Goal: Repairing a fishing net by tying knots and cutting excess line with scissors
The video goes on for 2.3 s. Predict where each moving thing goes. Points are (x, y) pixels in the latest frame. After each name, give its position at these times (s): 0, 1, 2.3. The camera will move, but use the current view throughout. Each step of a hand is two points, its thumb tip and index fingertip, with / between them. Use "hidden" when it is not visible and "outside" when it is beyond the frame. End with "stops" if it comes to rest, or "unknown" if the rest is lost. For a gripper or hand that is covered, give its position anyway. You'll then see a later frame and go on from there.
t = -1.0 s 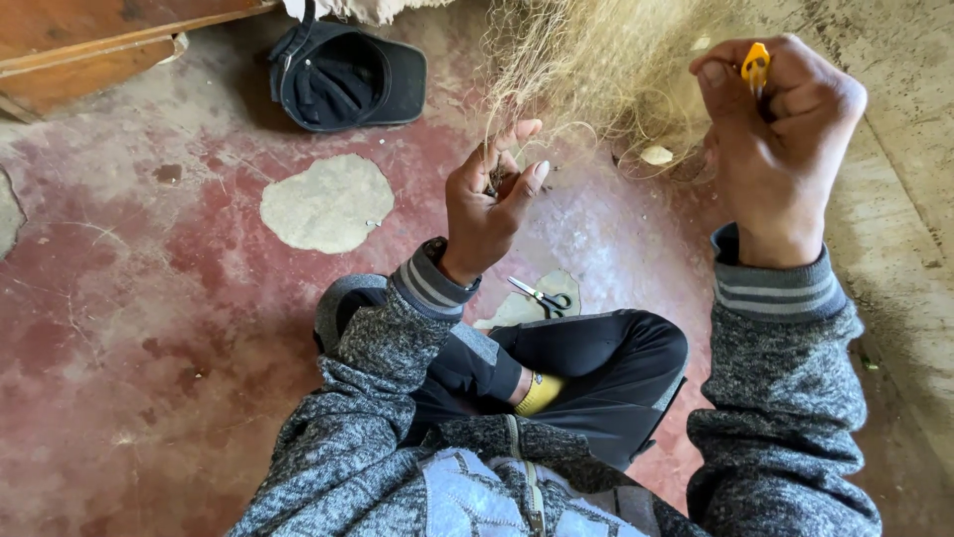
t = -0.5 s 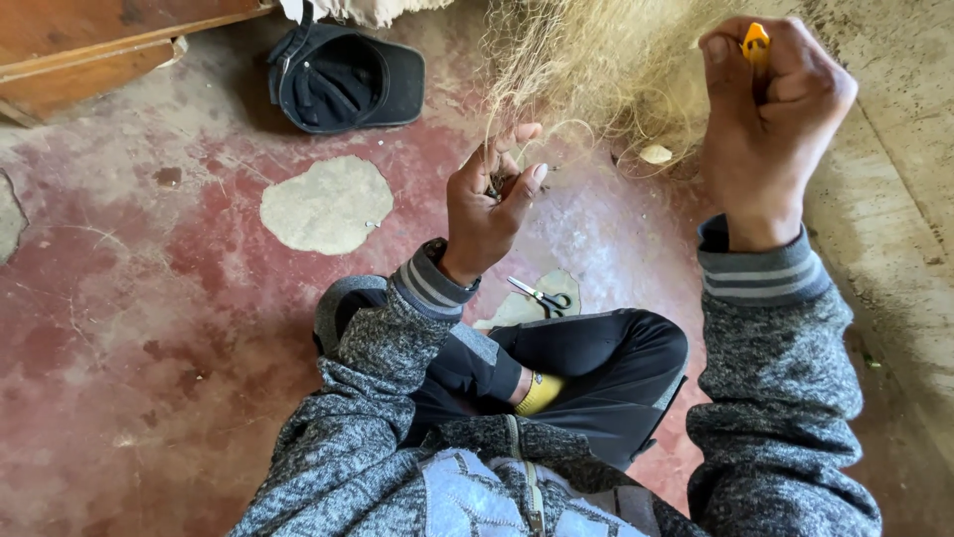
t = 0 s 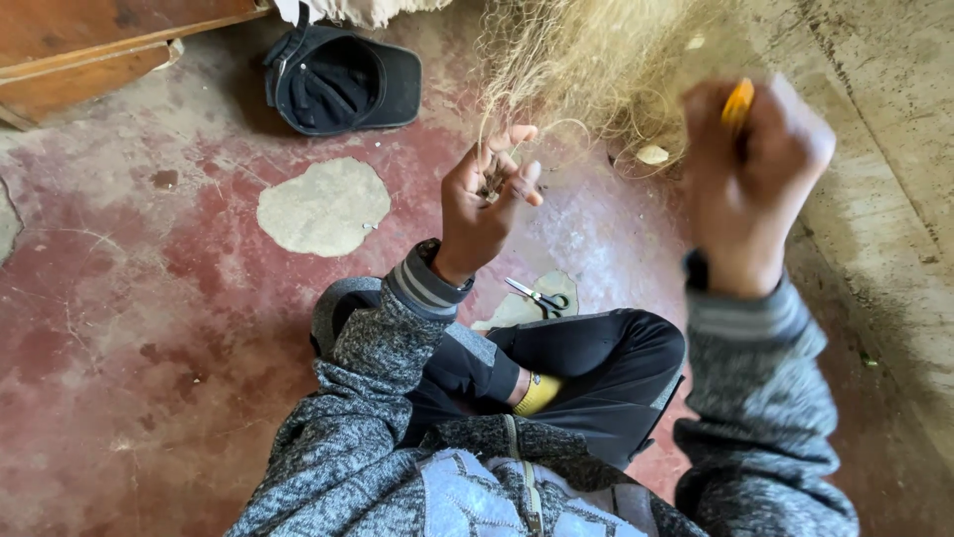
orange netting needle: (736, 104) (624, 197) (654, 235)
pale nylon fishing net: (569, 67) (599, 68) (600, 65)
left hand: (533, 166)/(530, 131) (541, 171)/(548, 145) (531, 164)/(542, 133)
right hand: (708, 82)/(683, 108) (594, 194)/(585, 195) (671, 221)/(655, 198)

